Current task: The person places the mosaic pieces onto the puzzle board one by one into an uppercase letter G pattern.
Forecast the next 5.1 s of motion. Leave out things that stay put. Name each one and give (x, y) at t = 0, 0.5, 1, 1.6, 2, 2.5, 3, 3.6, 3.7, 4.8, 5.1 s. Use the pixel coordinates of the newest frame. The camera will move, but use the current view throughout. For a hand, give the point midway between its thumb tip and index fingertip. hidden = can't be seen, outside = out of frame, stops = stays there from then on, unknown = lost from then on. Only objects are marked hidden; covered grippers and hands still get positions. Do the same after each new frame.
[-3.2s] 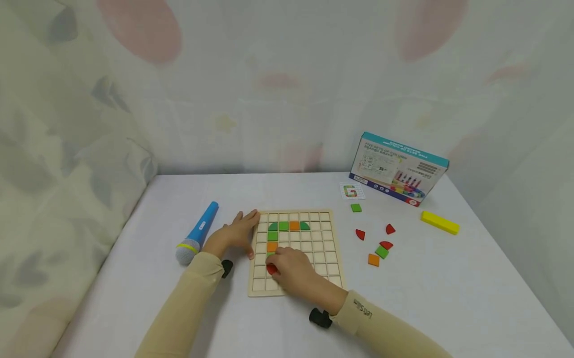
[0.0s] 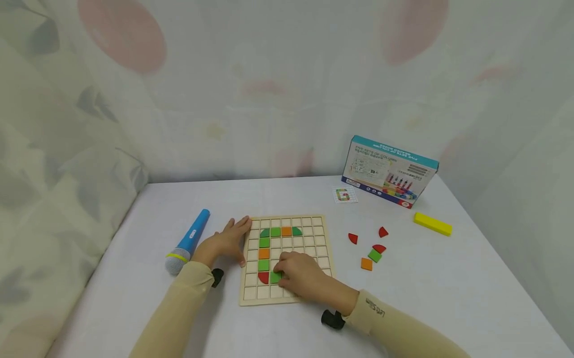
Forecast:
orange square tile: (367, 265) (367, 265) (366, 263) (346, 257) (295, 270) (287, 276) stops
red quarter-circle tile: (379, 249) (379, 249) (379, 249) (379, 249) (379, 249) (379, 249) (379, 249) (379, 249) (379, 247) (354, 243) (311, 266)
right hand: (270, 279) (311, 260) (357, 266) (335, 260) (285, 272) (277, 278) (309, 263) (368, 248) (374, 247) (344, 245) (303, 268)

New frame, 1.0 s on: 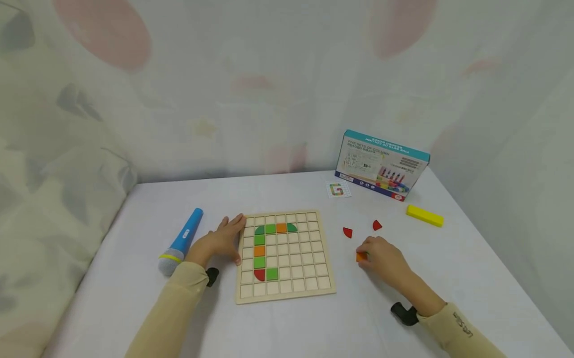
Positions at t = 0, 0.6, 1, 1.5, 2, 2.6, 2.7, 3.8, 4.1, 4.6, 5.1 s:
orange square tile: (361, 257) (341, 252) (290, 266) (283, 273) stops
red quarter-circle tile: (374, 241) (374, 241) (374, 241) (374, 241) (374, 241) (374, 241) (373, 240) (349, 238) (306, 262) (299, 271) (300, 272)
right hand: (352, 260) (330, 255) (281, 269) (273, 275) (304, 259) (362, 242) (368, 241) (339, 240) (298, 264) (291, 273) (293, 275)

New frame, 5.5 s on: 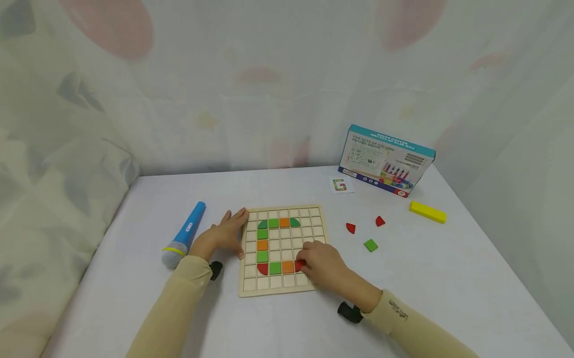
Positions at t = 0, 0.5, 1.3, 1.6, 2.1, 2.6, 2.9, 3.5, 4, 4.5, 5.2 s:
green square tile: (371, 246) (371, 246) (369, 245) (342, 237) (300, 252) stops
right hand: (293, 267) (304, 258) (363, 249) (333, 241) (294, 255) (293, 258) (293, 258) (332, 231) (343, 232) (344, 233) (338, 232)

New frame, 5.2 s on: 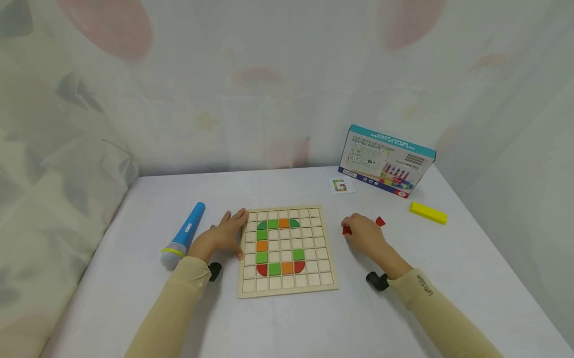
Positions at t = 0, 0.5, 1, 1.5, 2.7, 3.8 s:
red quarter-circle tile: (346, 230) (310, 235) (297, 240) (295, 243) (297, 243) hidden
red quarter-circle tile: (380, 222) (380, 222) (380, 222) (380, 222) (369, 225) (282, 243)
right hand: (338, 232) (302, 238) (286, 245) (288, 243) (365, 228) (278, 248)

